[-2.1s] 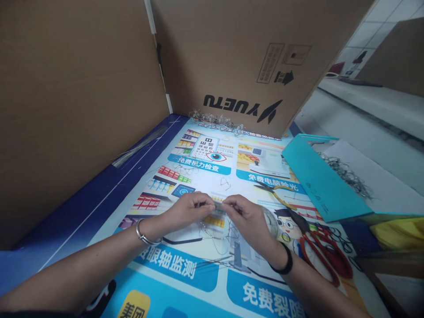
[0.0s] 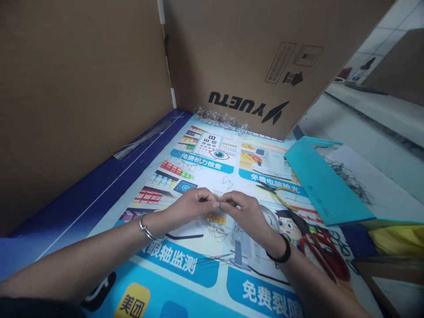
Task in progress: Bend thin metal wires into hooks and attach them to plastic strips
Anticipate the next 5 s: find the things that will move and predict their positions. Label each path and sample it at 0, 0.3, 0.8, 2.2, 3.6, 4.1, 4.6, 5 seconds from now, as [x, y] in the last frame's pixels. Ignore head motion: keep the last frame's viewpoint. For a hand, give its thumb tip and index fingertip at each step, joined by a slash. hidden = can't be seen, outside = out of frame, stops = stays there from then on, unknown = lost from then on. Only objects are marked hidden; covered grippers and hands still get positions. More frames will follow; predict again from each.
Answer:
thin metal wire hook assembly: [218, 206] [218, 204] [219, 207] [214, 215] [211, 220] stops
left hand: [220, 204]/[214, 209] [219, 204]/[214, 209] [222, 210]/[215, 214] [221, 207]/[217, 210] [211, 217]/[215, 214] [213, 219]/[215, 215] stops
right hand: [222, 203]/[219, 204] [225, 203]/[218, 203] [220, 212]/[215, 216] [222, 212]/[217, 218] [219, 215]/[216, 220] [220, 217]/[216, 223] stops

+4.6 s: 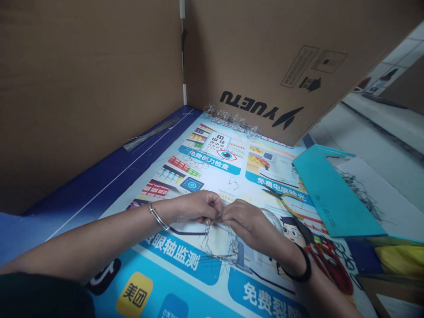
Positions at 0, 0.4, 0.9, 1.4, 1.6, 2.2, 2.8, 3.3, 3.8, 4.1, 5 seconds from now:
thin metal wire hook assembly: [217, 220] [218, 221] [217, 220] [217, 221] [217, 221] [221, 214] [225, 207] [230, 211] [231, 209] [227, 209] [221, 210]
left hand: [219, 220]/[221, 215] [220, 220]/[223, 216] [218, 218]/[223, 216] [218, 218]/[223, 216] [218, 218]/[223, 216] [221, 211]/[219, 212] [223, 211]/[225, 208] [222, 208]/[229, 214] [227, 208]/[224, 213] [222, 208]/[219, 216] [219, 208]/[222, 212]
right hand: [227, 220]/[223, 227] [227, 219]/[223, 226] [228, 220]/[221, 224] [227, 221]/[220, 227] [226, 218]/[222, 224] [229, 213]/[225, 219] [231, 210]/[228, 207] [237, 207]/[234, 206] [236, 208]/[233, 207] [235, 211]/[230, 210] [287, 206]/[278, 191]

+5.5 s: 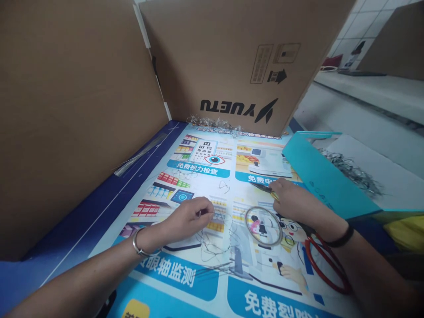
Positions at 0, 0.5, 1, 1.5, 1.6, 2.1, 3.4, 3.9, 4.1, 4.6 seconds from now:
thin metal wire hook assembly: [213, 216] [213, 213] [216, 217] [216, 218] [216, 218] [215, 220] [218, 224] stops
yellow-handled pliers: [272, 192] [258, 213] [247, 223] [252, 222] [250, 223] [249, 221] [245, 223] stops
left hand: [210, 216]/[211, 220] [211, 210]/[212, 215] [210, 212]/[212, 216] [211, 214]/[214, 217] [211, 215]/[215, 218] [209, 220]/[216, 223] [211, 223]/[217, 228] [212, 222]/[218, 226] [212, 222]/[218, 226] [213, 228]/[219, 235]
right hand: [279, 198]/[271, 189] [263, 217]/[257, 210] [251, 227]/[245, 221] [256, 225]/[248, 220] [253, 226]/[246, 219] [252, 225]/[247, 219] [246, 228]/[240, 221] stops

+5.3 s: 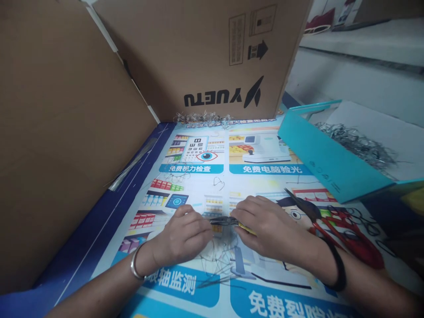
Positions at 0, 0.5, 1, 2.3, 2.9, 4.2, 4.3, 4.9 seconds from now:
left hand: [206, 233]/[210, 238] [207, 225]/[215, 226] [208, 222]/[211, 226] [208, 226]/[211, 230] [207, 226]/[210, 231] [204, 225]/[207, 231] [204, 225]/[207, 231] [206, 228]/[209, 233]

